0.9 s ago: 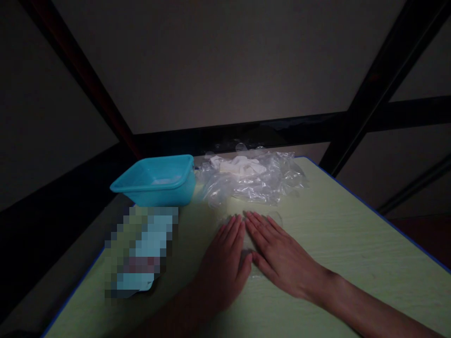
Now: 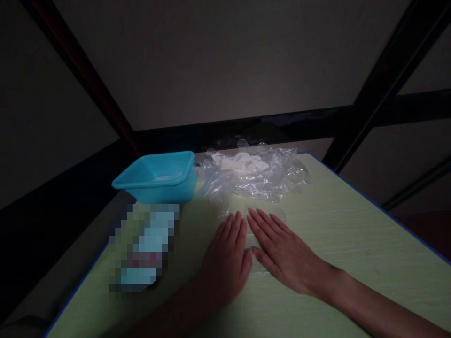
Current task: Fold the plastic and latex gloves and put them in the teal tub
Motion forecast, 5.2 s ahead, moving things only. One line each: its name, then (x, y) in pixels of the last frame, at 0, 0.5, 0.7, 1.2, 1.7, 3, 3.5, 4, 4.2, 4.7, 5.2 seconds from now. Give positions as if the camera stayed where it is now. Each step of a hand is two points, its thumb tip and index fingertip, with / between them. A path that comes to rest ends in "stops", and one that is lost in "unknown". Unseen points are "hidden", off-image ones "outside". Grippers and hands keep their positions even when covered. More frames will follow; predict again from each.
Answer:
left hand: (246, 250)/(247, 223) (247, 251)/(248, 223) (247, 250)/(248, 223) (246, 253)/(248, 225) (247, 257)/(247, 227) (245, 248)/(237, 219) (231, 250)/(240, 250) (244, 268)/(248, 263) (245, 268)/(248, 258) (249, 278)/(256, 276) (254, 287)/(259, 279)
right hand: (252, 250)/(246, 220) (251, 251)/(245, 220) (251, 251)/(245, 220) (252, 253)/(245, 222) (254, 256)/(245, 224) (253, 248)/(249, 217) (275, 250)/(281, 257) (270, 265)/(278, 267) (270, 272)/(279, 266) (285, 272)/(291, 274) (295, 275)/(281, 277)

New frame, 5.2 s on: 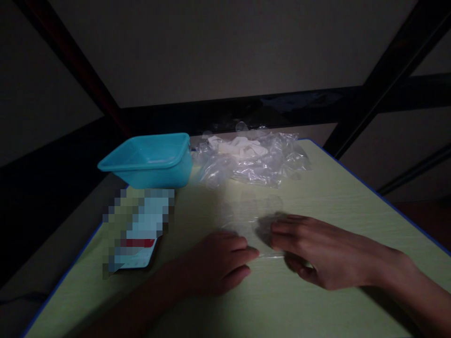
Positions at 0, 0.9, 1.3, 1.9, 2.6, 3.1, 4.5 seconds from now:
clear plastic glove: (252, 227) (254, 223) (255, 218) (257, 213) (259, 220) (258, 244) (252, 269)
left hand: (249, 268)/(255, 261) (247, 260)/(252, 250) (232, 235)/(233, 244) (229, 223)/(232, 230) (220, 219)/(223, 221) (224, 215)/(220, 218) (229, 229)/(224, 233)
right hand: (291, 257)/(277, 259) (287, 242)/(286, 249) (290, 226)/(287, 233) (292, 215)/(289, 223) (300, 206)/(303, 213) (289, 203)/(293, 208) (269, 226)/(261, 221)

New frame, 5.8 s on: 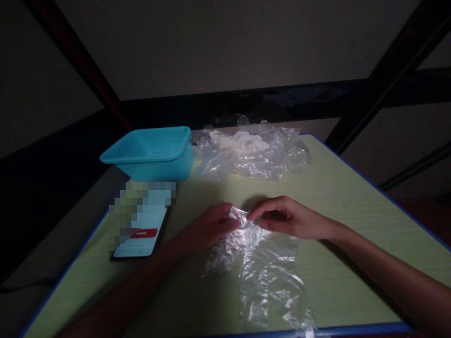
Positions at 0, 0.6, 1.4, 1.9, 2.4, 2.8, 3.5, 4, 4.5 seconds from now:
clear plastic glove: (261, 261) (261, 233) (258, 232) (259, 234) (259, 234) (255, 233) (250, 228) (248, 225) (248, 225)
left hand: (242, 224)/(236, 227) (230, 219)/(227, 207) (222, 212)/(222, 204) (217, 204)/(219, 199) (216, 204)/(218, 199) (215, 202)/(216, 198) stops
right hand: (258, 226)/(248, 225) (272, 208)/(259, 202) (270, 208)/(261, 201) (286, 239)/(259, 196) (298, 244)/(263, 198) (292, 246)/(260, 198) (284, 256)/(263, 193) (283, 262)/(264, 195) (273, 245)/(258, 196)

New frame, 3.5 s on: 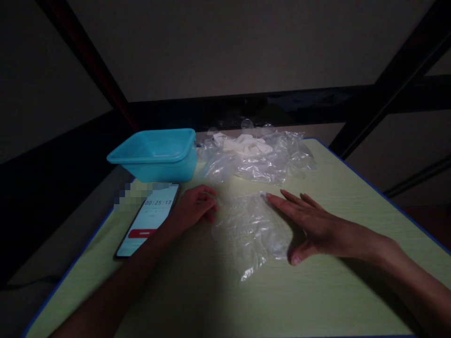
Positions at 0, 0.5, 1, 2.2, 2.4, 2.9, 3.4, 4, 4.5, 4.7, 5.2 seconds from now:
clear plastic glove: (252, 232) (250, 229) (250, 228) (252, 228) (251, 229) (251, 229) (250, 228) (249, 226) (250, 222) stops
left hand: (215, 200)/(216, 197) (216, 200)/(216, 197) (217, 201)/(217, 198) (246, 241)/(258, 225) (258, 272)/(271, 232) (259, 281)/(269, 234) (259, 281)/(269, 234) (254, 280)/(265, 228) (240, 279)/(242, 237) (247, 274)/(249, 236) (231, 237)/(237, 240)
right hand: (286, 262)/(266, 197) (286, 268)/(267, 199) (276, 250)/(261, 199) (292, 260)/(285, 254) (301, 263)/(296, 270) (308, 278)/(297, 279) (306, 268)/(285, 258) (289, 253)/(270, 242) (288, 248)/(274, 241) (289, 246)/(276, 242) (291, 249)/(277, 245)

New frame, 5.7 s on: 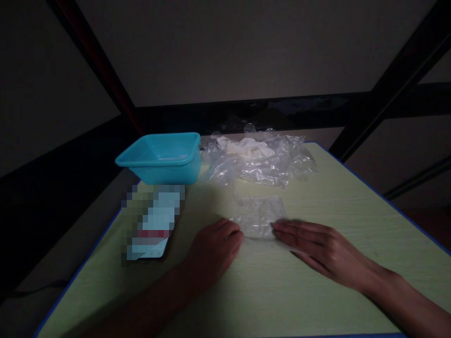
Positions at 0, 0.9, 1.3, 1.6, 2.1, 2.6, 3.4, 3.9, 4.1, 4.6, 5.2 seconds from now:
clear plastic glove: (258, 222) (259, 218) (258, 212) (258, 211) (257, 210) (257, 210) (258, 210) (261, 209) stops
left hand: (239, 238)/(243, 242) (237, 231)/(236, 238) (238, 220)/(236, 228) (237, 216)/(236, 221) (234, 220)/(232, 205) (229, 221)/(228, 202) (246, 225)/(250, 199) (266, 253)/(262, 213) unknown
right hand: (292, 250)/(273, 238) (284, 225)/(286, 238) (277, 209)/(282, 225) (274, 202)/(282, 218) (275, 203)/(274, 203) (276, 204)/(272, 197) (276, 204)/(271, 196) (278, 202)/(274, 191) (282, 204)/(278, 189) (285, 207)/(278, 190) (286, 208)/(276, 192)

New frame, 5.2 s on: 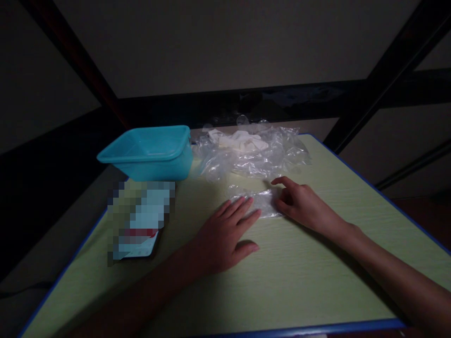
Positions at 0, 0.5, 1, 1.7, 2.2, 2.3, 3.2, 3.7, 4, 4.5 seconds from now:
left hand: (257, 248)/(261, 213) (257, 248)/(261, 214) (257, 250)/(260, 214) (234, 253)/(235, 206) (221, 234)/(212, 192) (231, 230)/(220, 189) (291, 227)/(265, 191) (267, 222)/(246, 192) (253, 217)/(236, 191) (249, 218)/(234, 191)
right hand: (279, 202)/(269, 186) (277, 201)/(265, 198) (273, 218)/(256, 197) unknown

